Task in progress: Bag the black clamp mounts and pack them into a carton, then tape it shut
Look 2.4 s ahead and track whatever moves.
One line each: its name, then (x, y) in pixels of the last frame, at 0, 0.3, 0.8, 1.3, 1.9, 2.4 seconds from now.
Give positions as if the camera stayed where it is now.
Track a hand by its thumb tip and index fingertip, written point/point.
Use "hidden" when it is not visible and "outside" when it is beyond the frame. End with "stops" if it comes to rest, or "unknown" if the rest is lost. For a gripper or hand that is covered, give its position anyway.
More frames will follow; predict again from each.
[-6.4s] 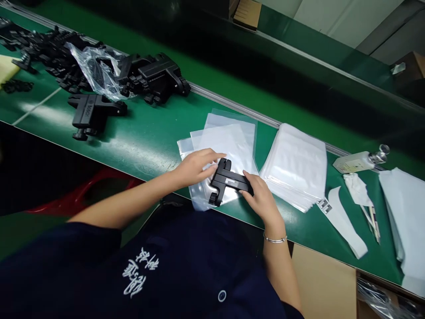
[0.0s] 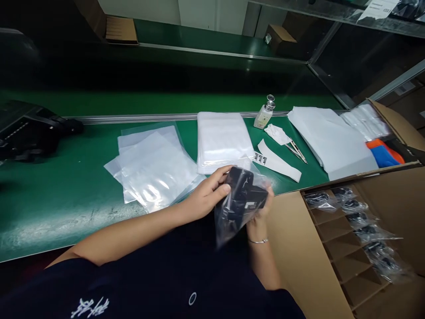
black clamp mount: (242, 197) (238, 202) (239, 202) (247, 203) (275, 217) (271, 220)
clear plastic bag: (239, 202) (236, 200) (235, 203) (245, 200) (270, 214) (265, 225)
left hand: (232, 187)/(237, 167) (223, 189)/(225, 169) (226, 181)/(229, 174) (231, 186)/(231, 171) (271, 194)/(264, 182) (267, 198)/(265, 200)
right hand: (273, 189)/(263, 188) (272, 203)/(269, 199) (280, 205)/(265, 200) (290, 218)/(271, 205) (315, 225)/(301, 219) (310, 220)/(297, 217)

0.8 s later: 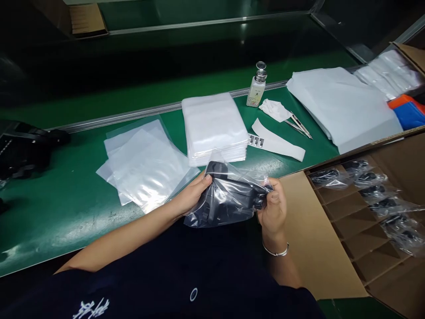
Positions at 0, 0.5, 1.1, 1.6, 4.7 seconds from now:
black clamp mount: (230, 193) (238, 193) (272, 204) (269, 207) (270, 200)
clear plastic bag: (226, 195) (235, 190) (265, 202) (262, 214) (264, 204)
left hand: (212, 173)/(220, 163) (217, 178)/(221, 160) (264, 181)/(259, 167) (262, 185)/(262, 186) (257, 203)/(253, 163)
right hand: (274, 193)/(260, 187) (286, 206)/(267, 192) (318, 210)/(303, 203) (313, 204)/(299, 202) (321, 212)/(307, 200)

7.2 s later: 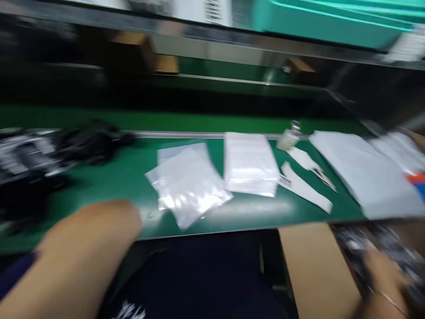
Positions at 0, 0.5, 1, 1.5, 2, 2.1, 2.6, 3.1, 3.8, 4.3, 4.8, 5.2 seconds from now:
black clamp mount: (27, 191) (3, 188) (146, 178) (209, 202) (215, 204) (221, 199) (206, 199) (193, 212) (206, 194) (211, 194) (206, 193) (205, 193)

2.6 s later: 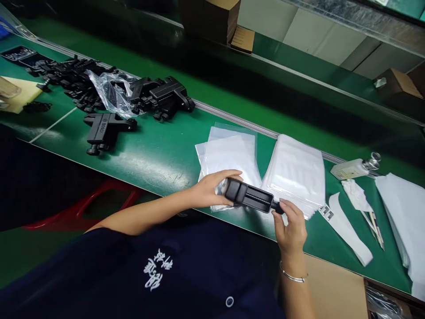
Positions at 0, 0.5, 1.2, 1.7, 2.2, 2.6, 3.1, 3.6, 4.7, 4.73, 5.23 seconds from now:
black clamp mount: (247, 195) (232, 200) (248, 190) (252, 193) (247, 188) (244, 187) (238, 180) (239, 172) (274, 209) (273, 207) (248, 194)
left hand: (234, 200)/(242, 176) (218, 211)/(228, 189) (239, 177)/(241, 168) (244, 182)/(245, 171) (239, 177)/(241, 169) (234, 179)/(237, 167) (224, 162)/(228, 159) (222, 151)/(228, 160) (243, 219)/(264, 187) (242, 219)/(261, 186) (233, 174)/(241, 182)
right hand: (273, 212)/(279, 203) (261, 194)/(254, 191) (274, 198)/(267, 195) (278, 200)/(272, 196) (273, 198)/(269, 192) (270, 194)/(266, 192) (266, 194)/(259, 187) (244, 213)/(251, 193) (281, 223)/(280, 206) (282, 224)/(280, 205) (268, 203)/(269, 194)

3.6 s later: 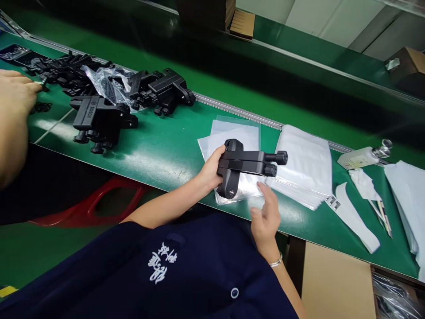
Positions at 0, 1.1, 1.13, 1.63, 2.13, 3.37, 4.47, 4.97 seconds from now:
black clamp mount: (244, 165) (292, 203) (291, 201) (257, 185) (247, 184) (256, 179) (317, 210) (317, 210)
white label backing strip: (355, 220) (355, 220) (355, 220) (355, 220) (355, 220) hidden (329, 225) (337, 223)
small black-and-white sticker: hidden hidden hidden hidden hidden hidden (356, 230) (347, 241)
left hand: (226, 144)/(232, 153) (250, 212)/(271, 179) (250, 211)/(268, 178) (239, 167)/(247, 174) (236, 160)/(242, 166) (244, 156)/(247, 161) (369, 215)/(351, 213) (303, 178)/(304, 168)
right hand: (252, 205)/(258, 185) (289, 214)/(287, 197) (290, 215)/(287, 197) (275, 195)/(275, 185) (252, 200)/(262, 176) unknown

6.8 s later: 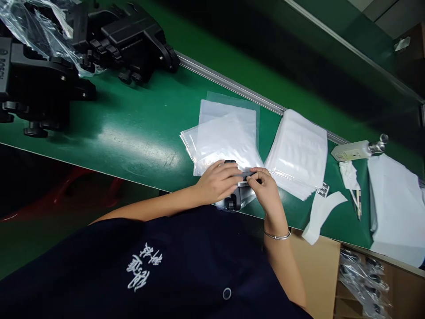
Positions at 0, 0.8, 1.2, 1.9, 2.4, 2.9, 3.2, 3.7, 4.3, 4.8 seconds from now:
black clamp mount: (238, 183) (260, 200) (341, 243) (362, 255) (340, 242) (323, 244) (270, 230) (277, 217) (315, 231) (373, 293)
clear plastic bag: (226, 146) (226, 146) (226, 146) (228, 159) (219, 170) (227, 170) (227, 166) (233, 170) (271, 196) (271, 212)
small black-and-white sticker: (242, 183) (243, 184) (283, 184) (300, 196) (286, 198) (273, 200) (265, 201) (251, 193) (252, 189) (259, 216)
left hand: (236, 185)/(244, 179) (223, 186)/(231, 178) (221, 164)/(222, 148) (211, 190)/(219, 185) (181, 201)/(196, 200) (209, 176)/(206, 179) (227, 177)/(228, 179) (240, 188)/(237, 191) (310, 258)/(330, 251) (278, 209)/(276, 179)
right hand: (247, 177)/(249, 183) (254, 187)/(255, 169) (291, 202)/(297, 184) (307, 214)/(312, 200) (314, 214)/(310, 199) (310, 215)/(300, 190) (279, 214)/(278, 190) (264, 202)/(268, 192) (263, 203)/(263, 191) (351, 255)/(361, 230)

